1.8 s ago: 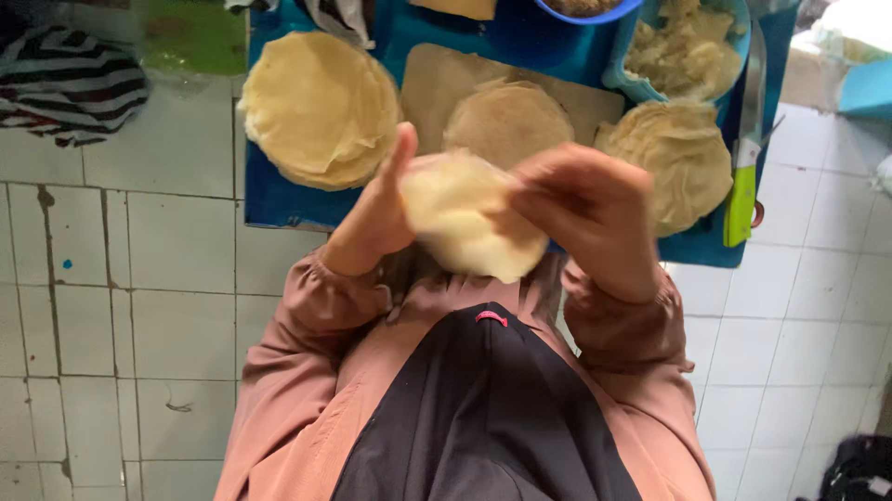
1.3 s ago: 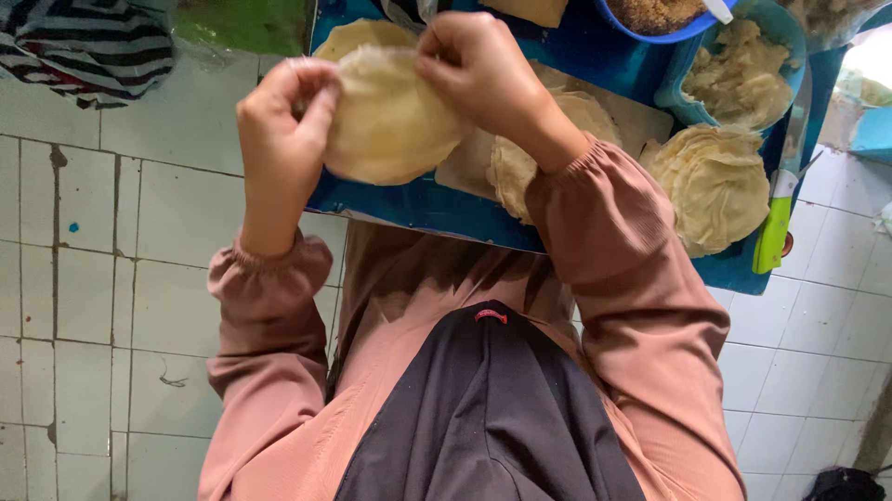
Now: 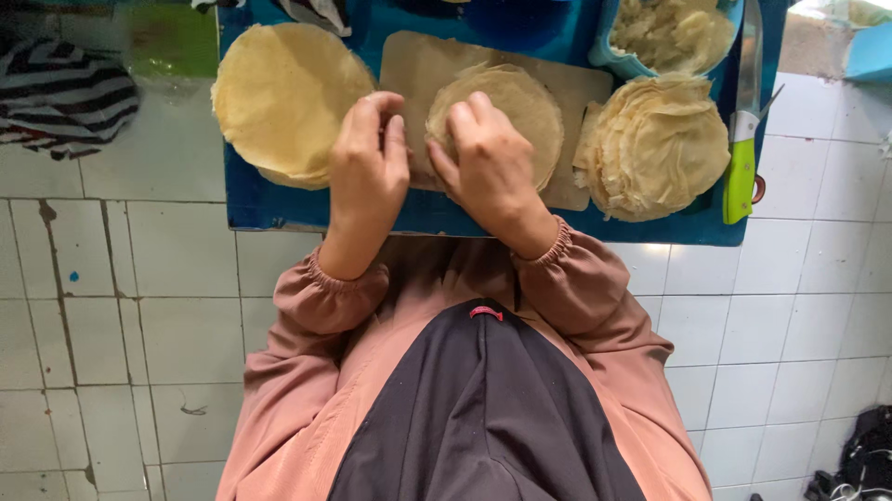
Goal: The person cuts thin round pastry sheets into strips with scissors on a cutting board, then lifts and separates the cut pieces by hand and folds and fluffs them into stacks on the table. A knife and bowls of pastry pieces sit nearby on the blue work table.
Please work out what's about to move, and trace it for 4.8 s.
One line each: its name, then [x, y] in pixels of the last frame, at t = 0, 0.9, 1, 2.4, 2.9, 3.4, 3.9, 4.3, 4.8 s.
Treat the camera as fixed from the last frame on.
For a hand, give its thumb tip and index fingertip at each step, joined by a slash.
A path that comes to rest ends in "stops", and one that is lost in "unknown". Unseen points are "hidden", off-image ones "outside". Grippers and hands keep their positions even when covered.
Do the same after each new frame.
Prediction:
thin round pastry sheet: hidden [559, 135] [598, 133] [497, 151] stops
small stack of round pastry sheets: [499, 122] [449, 128] [434, 140] [492, 105] stops
left hand: [398, 115]/[398, 97] [404, 129]/[413, 109] [388, 124]/[398, 99] [459, 187]/[465, 168] [469, 193]/[472, 178] [477, 196]/[476, 178] [472, 205]/[469, 193] [462, 198]/[460, 182] [468, 197]/[456, 175]
right hand: [433, 141]/[456, 131] [643, 145]/[630, 127] [678, 151]/[661, 128] [474, 220]/[497, 198] [481, 206]/[500, 186] [501, 194]/[501, 181] [490, 197]/[489, 185] stops

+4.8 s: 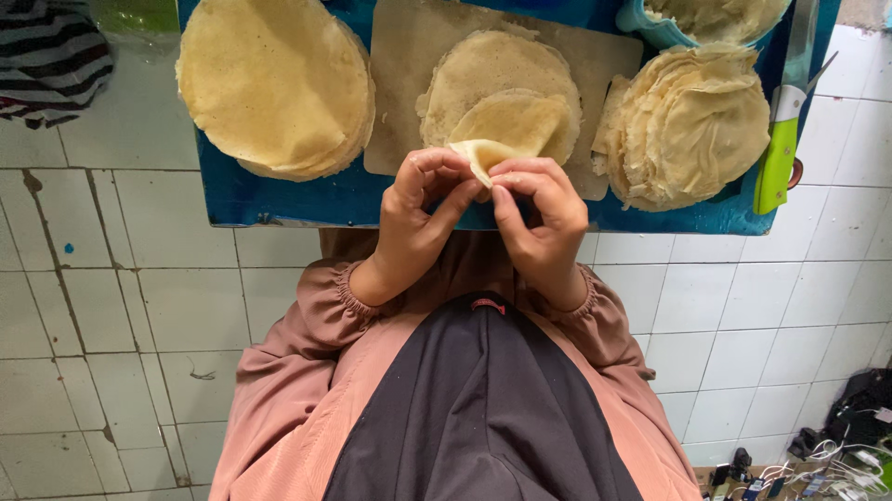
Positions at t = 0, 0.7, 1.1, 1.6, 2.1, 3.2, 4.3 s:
thin round pastry sheet: [509, 136] [492, 137] [490, 138] [484, 150] [488, 147] [498, 154] [490, 171]
left hand: [473, 187]/[460, 163] [460, 178]/[475, 176] [468, 183]/[477, 177] [499, 203]/[489, 190] [483, 194]/[481, 182] [474, 172]/[481, 164] [462, 170]/[466, 161]
right hand: [497, 187]/[500, 180] [491, 201]/[508, 177] [508, 194]/[516, 185] [519, 207]/[518, 200] [509, 202]/[511, 201] [566, 167]/[563, 162] [547, 175]/[556, 167]

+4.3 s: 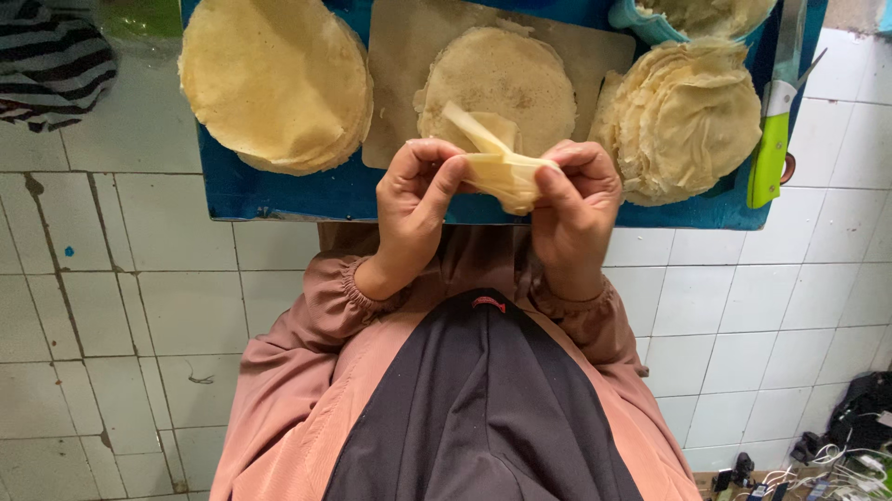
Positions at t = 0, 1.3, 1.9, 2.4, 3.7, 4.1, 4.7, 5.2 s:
thin round pastry sheet: [485, 164] [488, 176] [482, 197] [477, 178] [431, 162] [389, 149] [313, 132] [152, 123]
thin round pastry sheet: [524, 178] [513, 187] [511, 189] [521, 164] [538, 149] [532, 140] [520, 124] [575, 102]
left hand: [458, 163]/[462, 155] [475, 172]/[455, 169] [453, 172]/[473, 144] [465, 161]/[479, 143] [397, 138]/[394, 125] [322, 121]/[321, 114] [200, 112]/[211, 98] [54, 91]/[50, 88]
right hand: [541, 167]/[550, 160] [509, 189]/[523, 149] [531, 168]/[530, 162] [549, 157]/[543, 145] [598, 128]/[581, 114] [606, 113]/[588, 105] [615, 104]/[598, 95] [642, 87]/[621, 68]

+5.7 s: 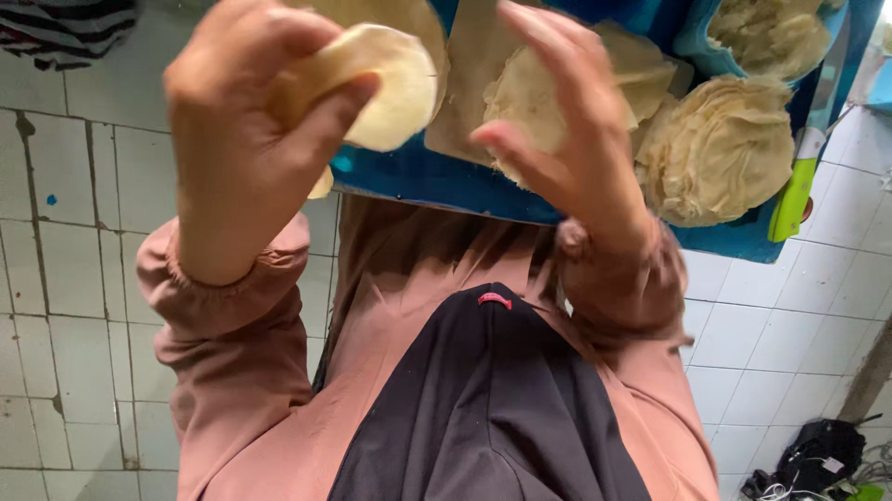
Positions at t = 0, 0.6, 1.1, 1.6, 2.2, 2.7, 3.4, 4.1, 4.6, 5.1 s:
thin round pastry sheet: [365, 86] [362, 58] [358, 48] [358, 48] [358, 48] hidden hidden hidden hidden hidden
thin round pastry sheet: [624, 77] [624, 77] [621, 71] [617, 66] [504, 115] [356, 42] [347, 49] [354, 55] [372, 38] [372, 38]
left hand: [352, 86]/[322, 57] outside/[301, 1] [272, 21]/[247, 0] [519, 116]/[528, 94] [466, 124]/[487, 94] outside [284, 78]/[282, 65] [291, 1]/[287, 1] [292, 26]/[272, 10] [485, 142]/[479, 138]
right hand: [489, 134]/[529, 39] [412, 22]/[413, 20] [554, 47]/[568, 55] [586, 106]/[594, 104] [541, 116]/[531, 99] unknown

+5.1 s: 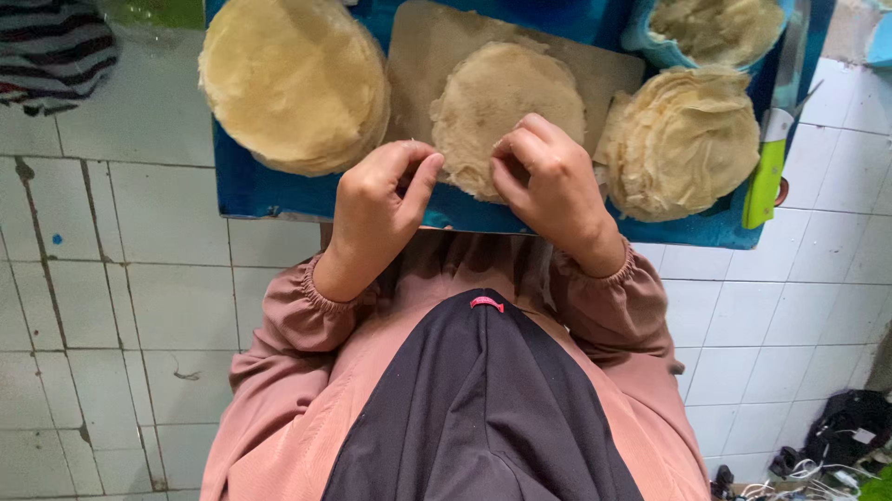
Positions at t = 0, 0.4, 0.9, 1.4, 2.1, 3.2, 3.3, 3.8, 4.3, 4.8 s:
small stack of round pastry sheets: [502, 109] [520, 102] [526, 101] [505, 94] [501, 97] [503, 122] [504, 122] [499, 118] [499, 132] [503, 143]
left hand: [435, 160]/[429, 156] [422, 150]/[419, 150] [496, 170]/[494, 136] [484, 154]/[485, 147] [488, 168]/[482, 158] [480, 164]/[473, 159] [480, 164]/[471, 161] [483, 166]/[477, 160] [487, 170]/[463, 150] [476, 156]/[479, 138]
right hand: [494, 163]/[502, 155] [478, 171]/[489, 165] [523, 145]/[520, 143] [505, 174]/[512, 163] [499, 161]/[510, 130] [523, 145]/[515, 144] [524, 146]/[516, 147] [501, 167]/[503, 149] [508, 157]/[506, 157] [517, 161]/[519, 136]

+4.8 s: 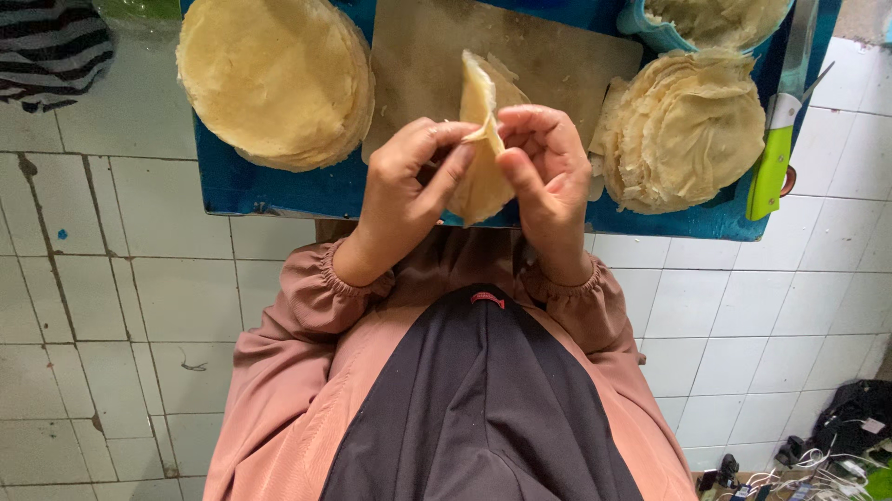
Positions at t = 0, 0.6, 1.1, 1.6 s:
left hand: [464, 148]/[466, 129] [455, 142]/[453, 140] [467, 164]/[478, 161] [458, 148]/[458, 130]
right hand: [507, 153]/[509, 127] [486, 166]/[487, 153] [513, 142]/[508, 144] [516, 157]/[516, 151]

